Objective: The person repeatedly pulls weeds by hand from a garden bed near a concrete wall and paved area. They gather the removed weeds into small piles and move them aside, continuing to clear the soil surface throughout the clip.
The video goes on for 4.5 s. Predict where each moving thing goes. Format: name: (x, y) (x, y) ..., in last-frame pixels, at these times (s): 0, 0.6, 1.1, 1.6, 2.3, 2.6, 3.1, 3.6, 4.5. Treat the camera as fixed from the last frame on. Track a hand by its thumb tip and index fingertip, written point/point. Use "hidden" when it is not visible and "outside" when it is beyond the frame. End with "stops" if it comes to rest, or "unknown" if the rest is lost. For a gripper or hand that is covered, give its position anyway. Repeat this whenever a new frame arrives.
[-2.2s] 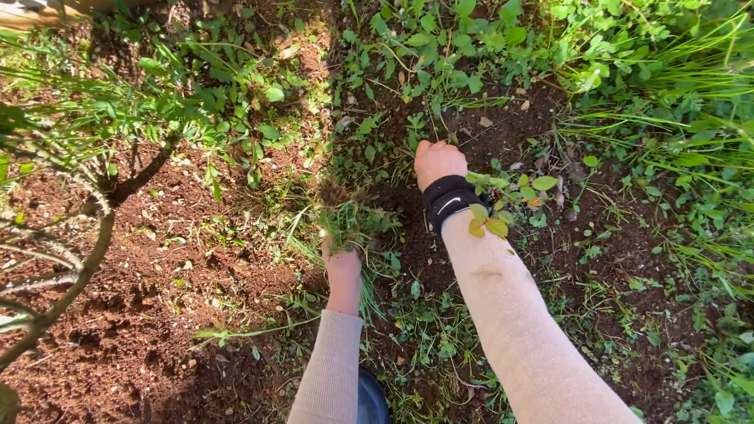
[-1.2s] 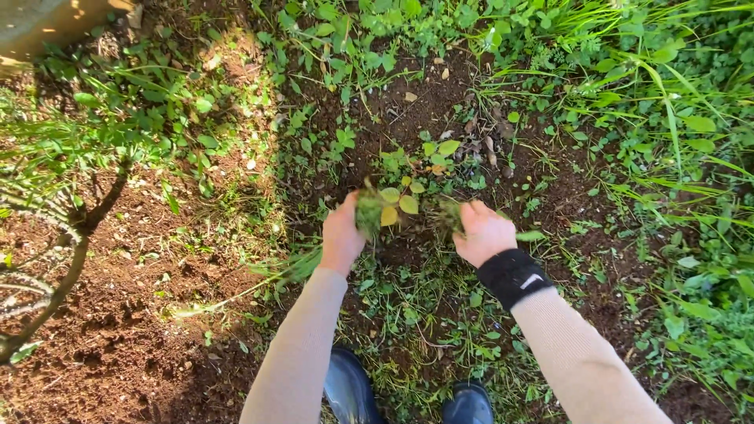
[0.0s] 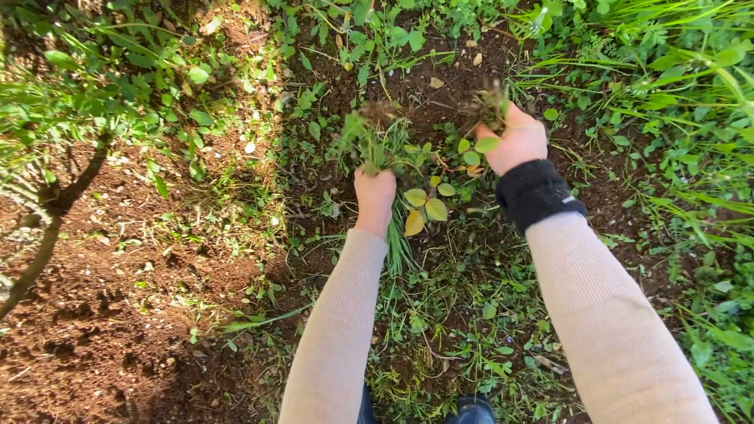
bunch of weeds with long grass blades: (375, 147) (366, 195) (356, 176) (372, 224) (683, 411) outside outside outside hidden
small clump of leafy weeds with roots: (489, 115) (481, 213) (418, 235) (513, 248) outside outside outside outside hidden
left hand: (394, 178)/(390, 168) (359, 212)/(359, 197) (339, 165)/(333, 157) (370, 252)/(365, 246) outside outside outside outside (516, 306)/(514, 323)
right hand: (483, 122)/(485, 109) (463, 222)/(488, 221) (402, 247)/(417, 244) (483, 260)/(497, 267) outside outside outside outside (741, 417)/(714, 391)

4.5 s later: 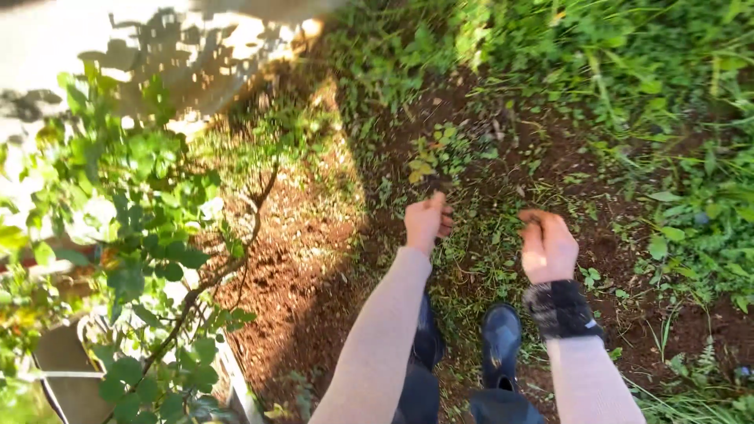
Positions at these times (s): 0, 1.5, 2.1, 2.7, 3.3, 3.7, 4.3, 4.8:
left hand: (446, 200)/(450, 211) (334, 135)/(329, 126) (318, 133)/(317, 138) (312, 120)/(299, 110) (327, 127)/(328, 131) (310, 119)/(301, 116) (318, 123)/(320, 130) (297, 100)/(292, 95)
right hand: (533, 227)/(522, 218) (358, 130)/(357, 120) (350, 135)/(343, 120) (349, 126)/(344, 116) (352, 130)/(349, 120) (348, 126)/(350, 119) stops

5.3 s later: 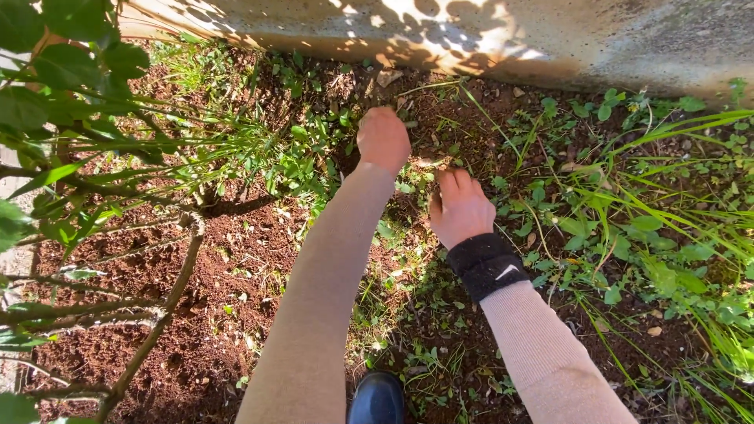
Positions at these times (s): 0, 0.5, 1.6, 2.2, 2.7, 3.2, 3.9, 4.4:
long grass tuft with soil root ball: (242, 147) (242, 147) (242, 147) (242, 147) (242, 147) (222, 169) (297, 195) (329, 200)
left hand: (394, 130)/(380, 126) (399, 166)/(391, 160) (325, 85)/(317, 64) (313, 105)/(306, 99) (289, 125)/(276, 117) (285, 151)/(258, 139) (323, 201)/(321, 214) (350, 209)/(352, 186)
right hand: (431, 198)/(435, 181) (421, 213)/(427, 172) (420, 199)/(431, 153) (420, 205)/(432, 155) (420, 204)/(434, 154) (420, 201)/(433, 153) (421, 198)/(433, 152) (447, 196)/(438, 159)

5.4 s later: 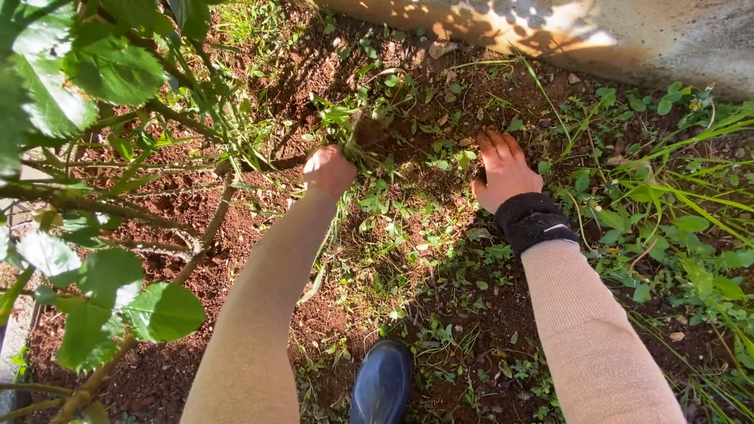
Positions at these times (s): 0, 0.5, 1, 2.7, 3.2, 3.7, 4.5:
long grass tuft with soil root ball: (348, 141) (434, 166) (490, 158) (477, 164) (483, 160) (482, 164) (484, 175)
left hand: (341, 167)/(338, 159) (445, 190)/(434, 190) (398, 161)/(384, 139) (360, 129)/(357, 143) (349, 143)/(319, 135) (342, 179)/(357, 165) (388, 201)/(388, 206)
right hand: (474, 180)/(481, 136) (448, 170)/(476, 150) (489, 158)/(492, 162) (470, 160)/(496, 148) (474, 155)/(502, 142) (477, 165)/(498, 155) (480, 173)/(500, 160)

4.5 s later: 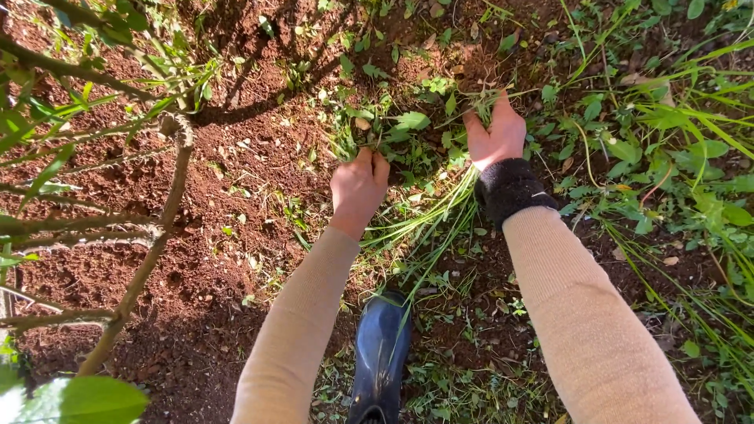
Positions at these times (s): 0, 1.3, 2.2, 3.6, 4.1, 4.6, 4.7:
long grass tuft with soil root ball: (483, 115) (495, 116) (476, 135) (434, 177) (485, 157) (539, 117) (518, 127)
small broadleaf weed sprig: (353, 135) (345, 140) (358, 69) (413, 196) (425, 190) (437, 148) (445, 152)
left hand: (374, 153)/(374, 158) (354, 150)/(335, 157) (366, 86)/(351, 75) (428, 189)/(424, 197) (454, 213)/(454, 196) (467, 161)/(464, 175) (467, 160)/(454, 171)
right hand: (476, 111)/(497, 93) (480, 113)/(500, 96) (471, 142)/(471, 129) (442, 186)/(448, 180) (506, 173)/(503, 150) (542, 112)/(548, 111) (529, 132)/(534, 129)

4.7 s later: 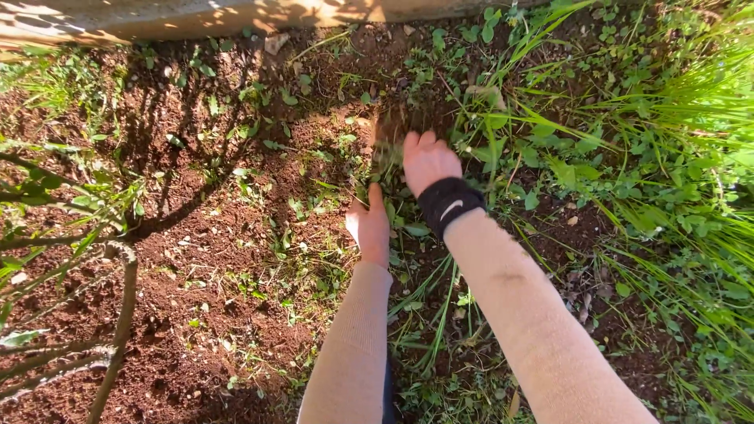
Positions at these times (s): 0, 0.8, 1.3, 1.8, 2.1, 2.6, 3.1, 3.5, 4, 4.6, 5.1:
long grass tuft with soil root ball: (403, 153) (429, 88) (393, 103) (460, 55) (393, 147) (475, 98) (475, 107) (449, 193) (495, 68) (503, 50) (452, 248)
small broadleaf weed sprig: (353, 192) (361, 145) (364, 147) (364, 140) (359, 144) (367, 135) (363, 132) (364, 135) (363, 130) (368, 127) (363, 150)
left hand: (372, 193)/(369, 205) (386, 154)/(381, 167) (386, 160)/(384, 170) (386, 156)/(386, 165) (387, 165)/(381, 177) (389, 155)/(380, 165) (389, 156)/(382, 165) (390, 155)/(383, 169) (387, 160)/(360, 166) (388, 156)/(365, 162) (392, 168)/(370, 180)
right hand: (413, 155)/(416, 151) (427, 87)/(429, 72) (412, 106)/(416, 85) (471, 48)/(477, 32) (400, 149)/(397, 137) (490, 85)/(507, 58) (485, 110)/(496, 97) (452, 205)/(465, 178) (507, 54)/(505, 23) (516, 57)/(521, 45) (478, 245)/(473, 230)

